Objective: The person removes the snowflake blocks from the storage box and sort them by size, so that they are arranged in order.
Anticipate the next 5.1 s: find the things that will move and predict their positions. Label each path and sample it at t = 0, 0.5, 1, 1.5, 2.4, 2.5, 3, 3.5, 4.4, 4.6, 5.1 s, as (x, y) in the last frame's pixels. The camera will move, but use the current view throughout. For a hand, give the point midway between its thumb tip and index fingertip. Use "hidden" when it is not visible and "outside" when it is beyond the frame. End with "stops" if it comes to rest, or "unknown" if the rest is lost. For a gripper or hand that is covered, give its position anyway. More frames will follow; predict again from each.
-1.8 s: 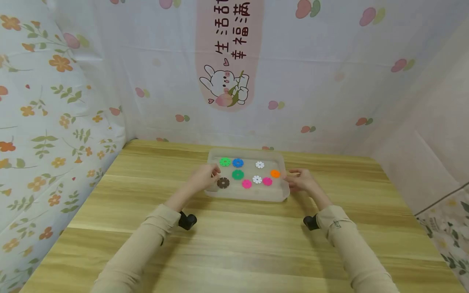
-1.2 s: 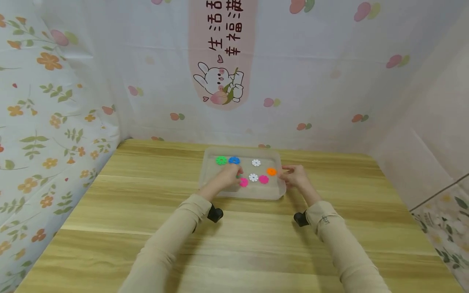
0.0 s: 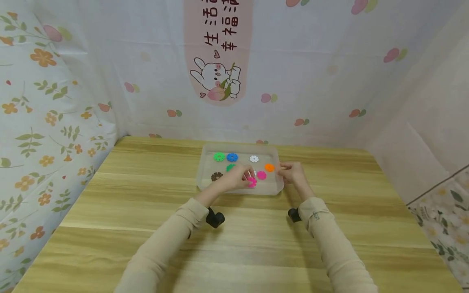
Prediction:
pink snowflake block: (252, 182) (269, 202) (280, 221) stops
pink snowflake block: (262, 175) (262, 175) (262, 175) (262, 175) (262, 175) (262, 175) (264, 175) (265, 175) (269, 202) (267, 215) (269, 222)
left hand: (254, 182) (271, 202) (283, 221) (284, 210) (265, 176) (266, 177) (267, 176) (268, 173) (272, 199) (270, 212) (271, 217)

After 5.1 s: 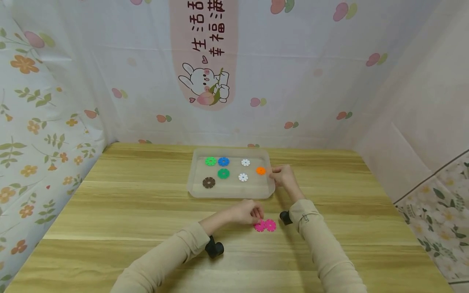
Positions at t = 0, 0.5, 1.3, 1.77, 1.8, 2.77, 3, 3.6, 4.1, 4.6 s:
white snowflake block: (243, 177) (243, 178) (244, 178) (244, 177) (244, 177) (247, 186) (248, 198) (247, 224) stops
left hand: (263, 220) (256, 189) (247, 178) (247, 177) (247, 177) (249, 185) (252, 196) (251, 221) (257, 213) (263, 184)

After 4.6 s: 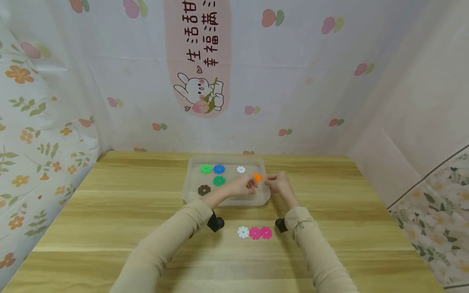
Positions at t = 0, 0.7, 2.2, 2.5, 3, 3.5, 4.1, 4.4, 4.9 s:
orange snowflake block: (257, 177) (257, 177) (252, 182) (248, 185) (238, 205) (229, 232) stops
left hand: (258, 191) (259, 178) (253, 181) (249, 184) (238, 203) (228, 230) (232, 222) (239, 198) (247, 175)

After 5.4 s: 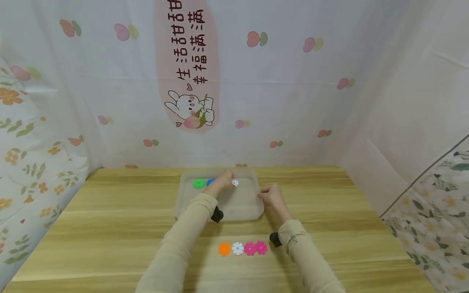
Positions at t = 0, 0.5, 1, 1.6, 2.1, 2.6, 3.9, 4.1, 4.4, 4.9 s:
white snowflake block: (235, 182) (235, 187) (233, 190) (230, 191) (223, 194) (209, 213) (211, 248) stops
left hand: (238, 184) (238, 190) (239, 186) (235, 188) (226, 192) (213, 211) (210, 221) (204, 201) (200, 198) (198, 207)

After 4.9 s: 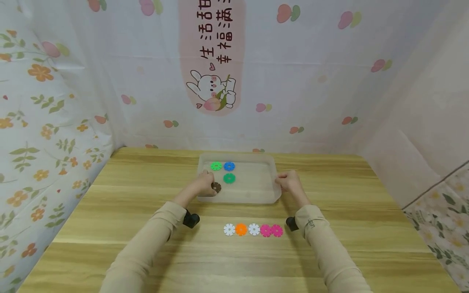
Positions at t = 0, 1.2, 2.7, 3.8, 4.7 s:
brown snowflake block: (215, 187) (217, 188) (213, 228) stops
left hand: (217, 189) (216, 185) (215, 224) (229, 179) (233, 180)

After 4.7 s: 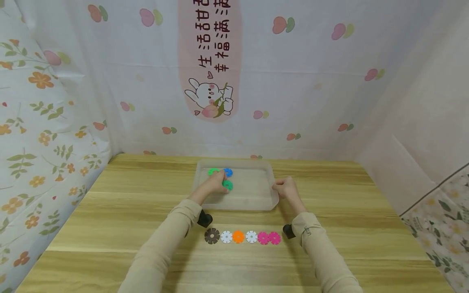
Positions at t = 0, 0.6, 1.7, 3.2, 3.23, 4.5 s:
dark green snowflake block: (227, 186) (227, 186) (202, 207) (196, 236) stops
left hand: (230, 186) (227, 183) (200, 205) (195, 218) (197, 215) (228, 174)

